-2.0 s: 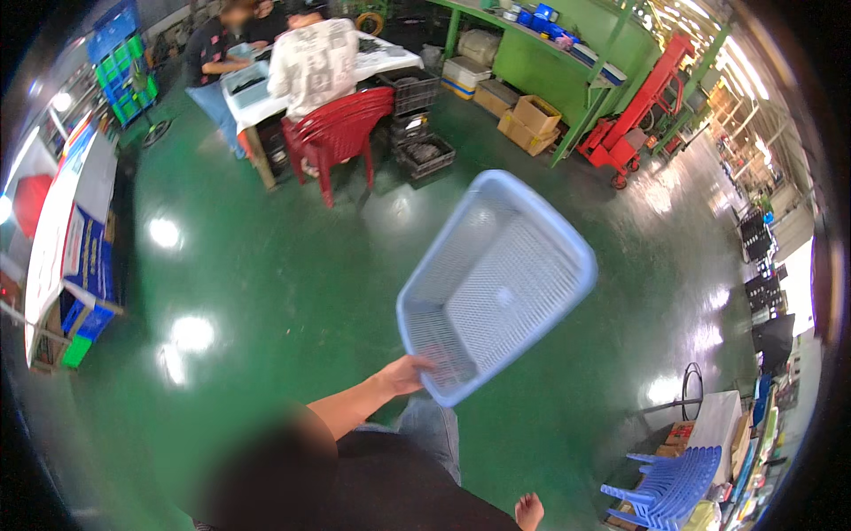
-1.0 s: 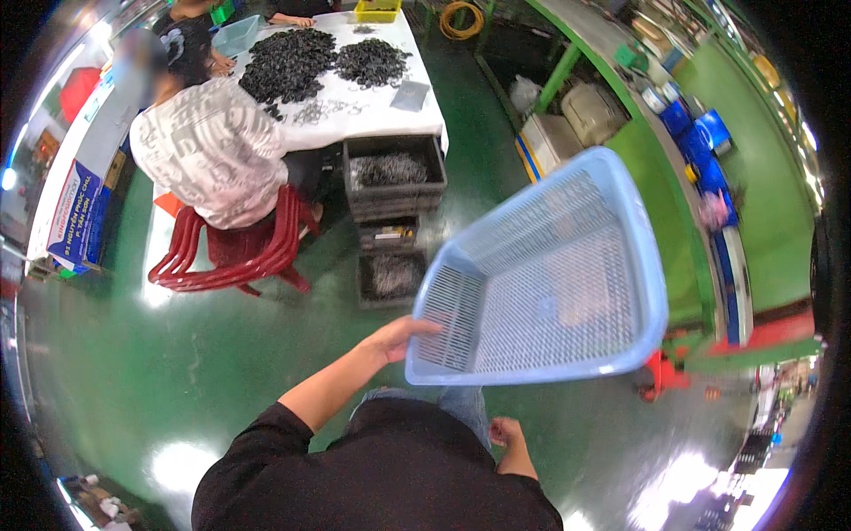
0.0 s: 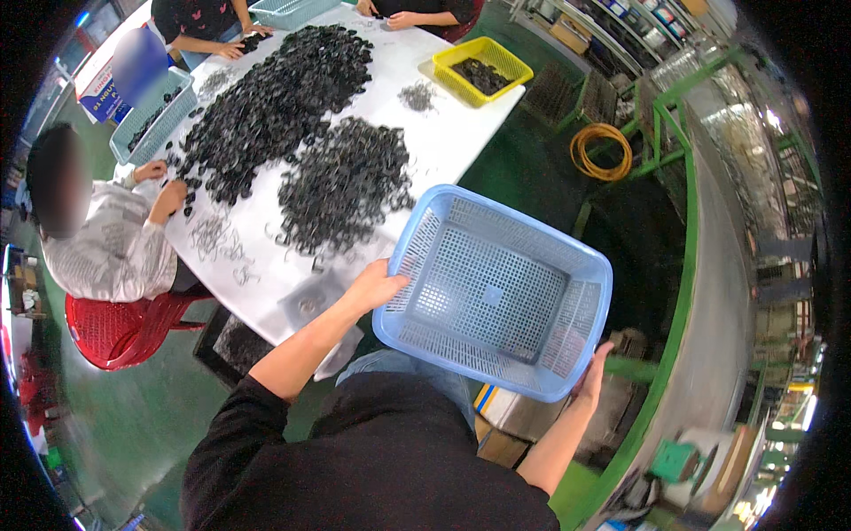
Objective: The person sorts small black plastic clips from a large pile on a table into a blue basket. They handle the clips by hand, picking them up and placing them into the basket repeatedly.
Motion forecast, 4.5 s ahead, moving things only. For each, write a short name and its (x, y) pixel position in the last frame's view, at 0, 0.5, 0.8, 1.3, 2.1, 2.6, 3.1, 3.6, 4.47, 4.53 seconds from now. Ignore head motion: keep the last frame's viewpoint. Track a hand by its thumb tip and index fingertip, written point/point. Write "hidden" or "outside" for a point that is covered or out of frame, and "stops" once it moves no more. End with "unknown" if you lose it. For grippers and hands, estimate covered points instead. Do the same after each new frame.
blue plastic basket: (492, 293) (547, 182) (538, 174) (532, 167) (533, 182) (533, 181) (533, 180) (526, 170) (522, 185) (525, 187)
bunch of thin metal wire hooks: (418, 97) (418, 97) (418, 97) (423, 102) (424, 115) (425, 122) (409, 117) (281, 173) (208, 240) (208, 240)
left hand: (406, 279)/(405, 273) (447, 141)/(415, 125) (431, 114)/(417, 85) (430, 112)/(433, 102) (440, 127)/(427, 99) (436, 121)/(430, 116) (424, 106)/(410, 111) (316, 137)/(310, 157) (228, 266)/(224, 261) (266, 221)/(260, 211)
right hand: (608, 341)/(577, 332) (595, 227)/(594, 225) (591, 211)/(589, 211) (587, 207)/(585, 207) (588, 223)/(588, 223) (588, 223)/(587, 225) (588, 219)/(586, 218) (575, 204)/(571, 203) (566, 236)/(563, 236) (568, 240)/(565, 240)

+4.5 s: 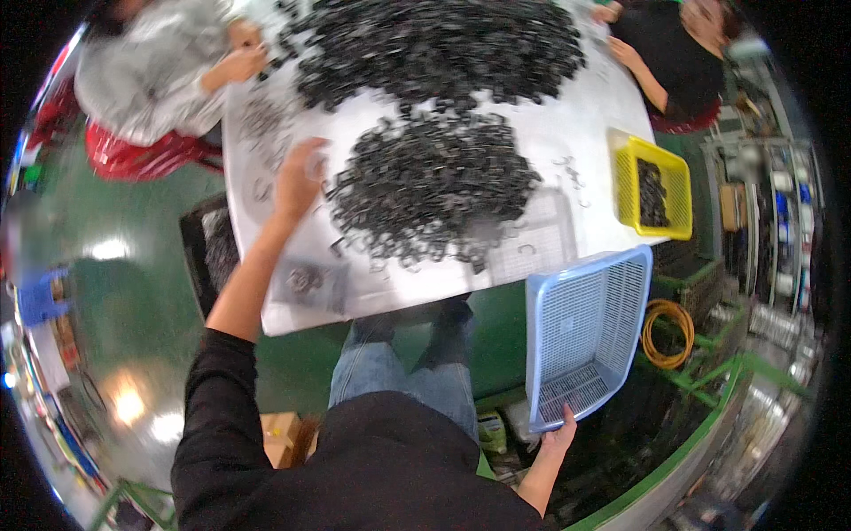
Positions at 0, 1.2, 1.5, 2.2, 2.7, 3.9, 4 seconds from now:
blue plastic basket: (585, 335) (587, 180) stops
few thin metal wire hooks: (570, 175) hidden hidden (514, 232) (511, 229) (492, 250) (492, 251)
left hand: (325, 158)/(328, 141) (515, 249)/(525, 234) (516, 244)/(532, 228) (508, 248)/(505, 233) (500, 245)/(495, 238) (473, 234)/(484, 237) (474, 233)/(485, 236)
right hand: (567, 404)/(566, 397) (585, 253)/(574, 251) (576, 260)/(568, 257) (521, 241)/(526, 216) (517, 233)/(523, 228) (512, 241)/(515, 238) (509, 247)/(513, 243)

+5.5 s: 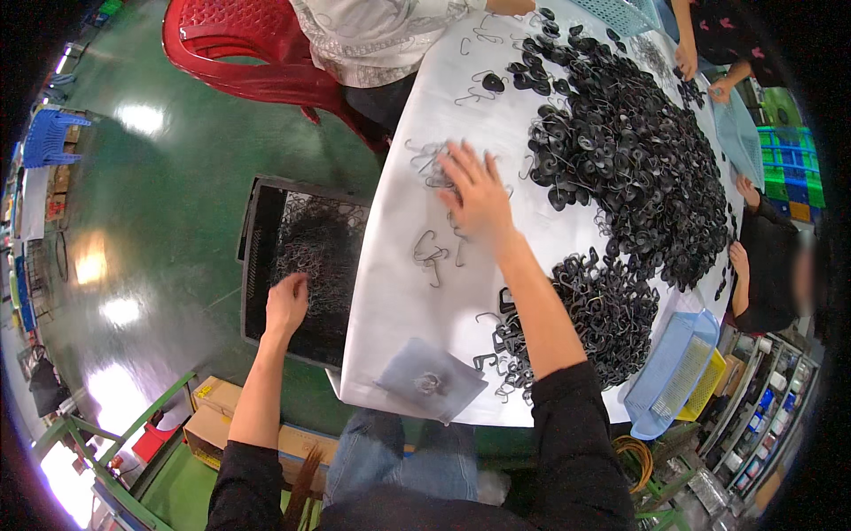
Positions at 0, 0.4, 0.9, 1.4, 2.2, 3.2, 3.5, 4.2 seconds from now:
bunch of thin metal wire hooks: (439, 170) (442, 209) (437, 221) hidden hidden hidden hidden hidden
grey plastic pouch: (431, 381) (431, 381) (431, 381) (431, 381) (414, 358) (422, 370) stops
handful of black plastic clips: hidden hidden hidden hidden hidden (464, 308) (484, 305) (468, 325)
handful of black plastic clips: hidden hidden hidden hidden hidden (557, 365) (558, 344) (571, 361)
left hand: (305, 280)/(306, 274) (439, 134)/(440, 98) (423, 220)/(446, 194) (284, 309)/(283, 289) (400, 387)/(430, 358) (479, 317)/(474, 295) (496, 311)/(489, 295) (468, 307)/(477, 323)
right hand: (444, 182)/(449, 145) (467, 195)/(476, 163) (438, 222)/(457, 192) (324, 300)/(333, 267) (513, 355)/(523, 341) (562, 353)/(556, 349) (555, 343)/(553, 337) (584, 347)/(571, 349)

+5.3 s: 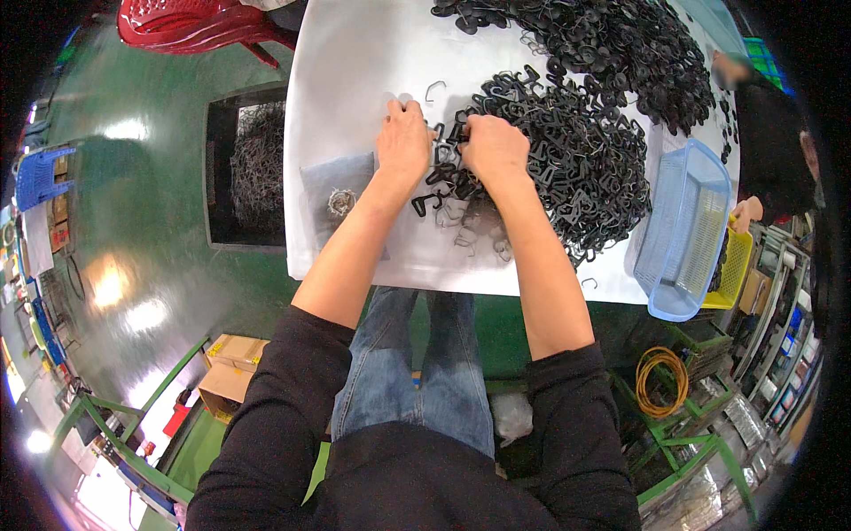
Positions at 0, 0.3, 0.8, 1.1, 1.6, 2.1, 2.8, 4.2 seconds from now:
handful of black plastic clips: (415, 129) (407, 128) (419, 124) (436, 137) (392, 125) (429, 135) (426, 160) (670, 250)
handful of black plastic clips: (473, 135) (518, 138) (546, 187) (535, 190) (436, 144) (538, 198) (502, 200) (664, 267)
left hand: (429, 128)/(416, 117) (421, 130)/(417, 124) (428, 97)/(436, 109) (456, 138)/(442, 128) (416, 117)/(415, 116) (456, 143)/(448, 142) (445, 137)/(456, 141) (551, 247)/(575, 229)
right hand: (469, 139)/(476, 133) (499, 137)/(507, 136) (524, 170)/(525, 173) (529, 180)/(521, 172) (433, 148)/(444, 142) (552, 190)/(538, 185) (487, 192)/(496, 196) (573, 245)/(616, 218)

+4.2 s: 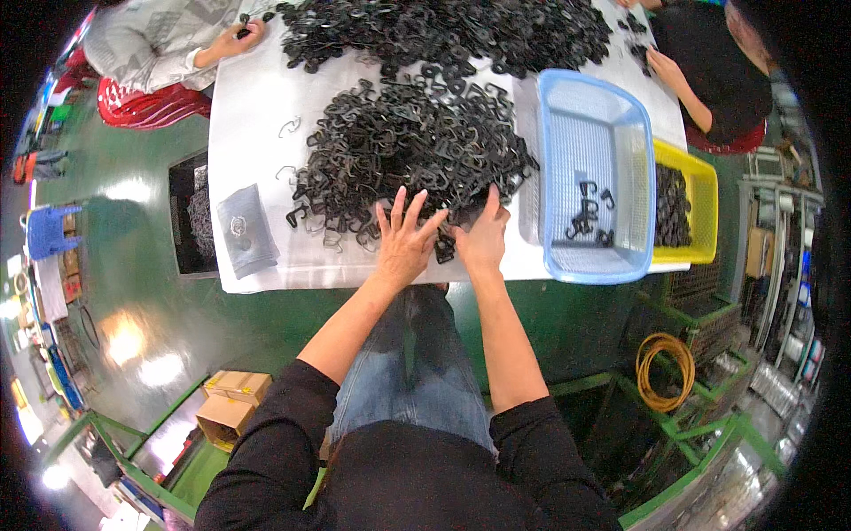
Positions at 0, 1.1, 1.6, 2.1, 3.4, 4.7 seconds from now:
handful of black plastic clips: hidden (379, 211) (396, 210) (374, 193) (322, 208) (316, 199)
handful of black plastic clips: hidden (473, 232) (446, 225) (443, 224) (460, 223) (387, 189)
left hand: (429, 233)/(443, 209) (377, 214)/(381, 198) (396, 189)/(401, 187) (393, 192)/(385, 190) (326, 182)/(331, 183) (328, 189)/(321, 191)
right hand: (458, 227)/(498, 187) (472, 232)/(472, 224) (441, 230)/(458, 227) (428, 230)/(442, 229) (445, 215)/(445, 209) (375, 191)/(393, 187)

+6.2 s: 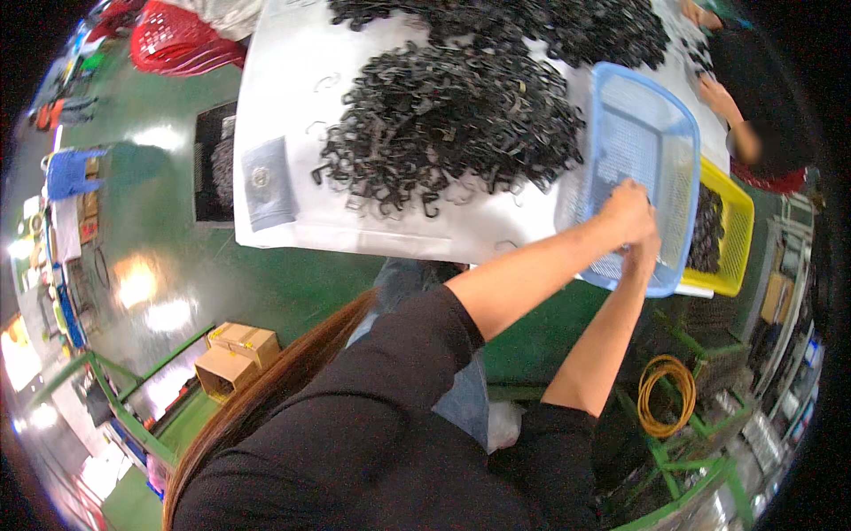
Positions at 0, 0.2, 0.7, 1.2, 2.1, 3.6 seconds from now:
handful of black plastic clips: (633, 210) (616, 207) stops
handful of black plastic clips: (638, 242) (607, 225) stops
handful of black plastic clips: hidden hidden (340, 142) (312, 148) (314, 160) (317, 152)
handful of black plastic clips: hidden hidden (360, 136) (387, 123) (366, 114) (403, 147)
left hand: (647, 208)/(640, 196) (590, 158)/(589, 139) (348, 142)/(333, 140) (310, 136)/(319, 131) (310, 147)/(316, 144) (315, 127)/(320, 128)
right hand: (637, 208)/(636, 208) (624, 193)/(644, 188) (364, 147)/(368, 126) (377, 112)/(381, 109) (357, 107)/(364, 103) (381, 136)/(386, 133)

